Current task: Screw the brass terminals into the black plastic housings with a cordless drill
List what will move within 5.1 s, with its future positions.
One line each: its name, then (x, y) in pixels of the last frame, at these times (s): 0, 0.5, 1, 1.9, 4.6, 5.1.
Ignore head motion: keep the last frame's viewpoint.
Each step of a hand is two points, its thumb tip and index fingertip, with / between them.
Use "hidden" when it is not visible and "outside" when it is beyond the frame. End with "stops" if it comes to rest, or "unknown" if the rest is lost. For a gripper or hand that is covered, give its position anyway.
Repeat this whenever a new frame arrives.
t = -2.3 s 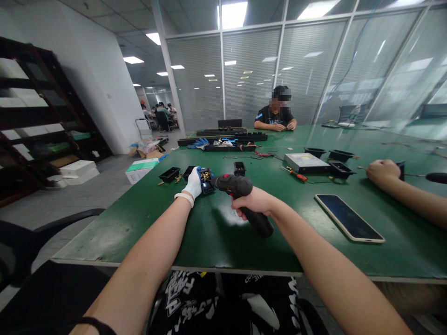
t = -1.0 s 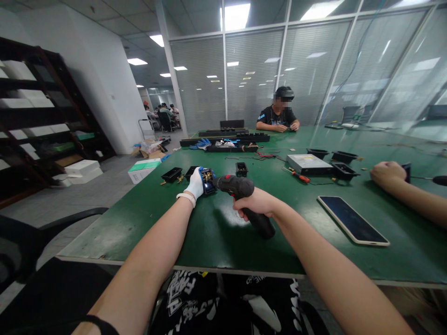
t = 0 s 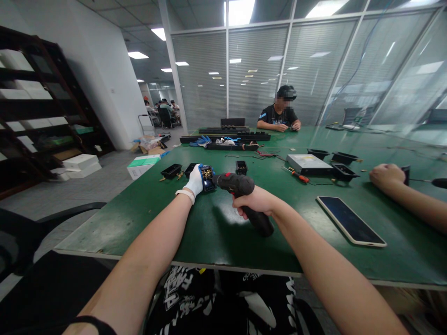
black and red cordless drill: (242, 187) (242, 188) (242, 188) (241, 187) (260, 169) (254, 177)
right hand: (234, 209)/(237, 207) (235, 209)/(238, 207) (235, 209)/(238, 207) (234, 209)/(238, 207) (242, 182)/(246, 181) (240, 195)/(241, 192)

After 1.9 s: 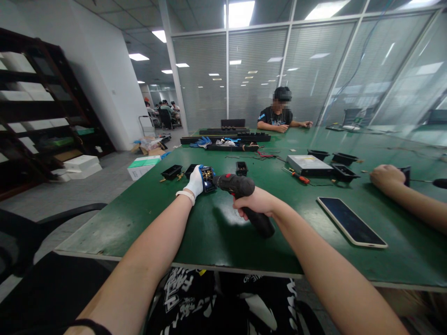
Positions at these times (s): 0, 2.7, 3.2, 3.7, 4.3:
black and red cordless drill: (242, 188) (260, 170) (254, 178) (246, 184) (244, 184)
left hand: (204, 164)/(207, 166) (201, 166)/(203, 167) (196, 163)/(204, 165) (194, 165)/(197, 166) (200, 161)/(205, 163)
right hand: (234, 210)/(238, 208) (242, 182)/(246, 182) (241, 196)/(241, 193) (235, 202)/(237, 200) (234, 203)/(237, 198)

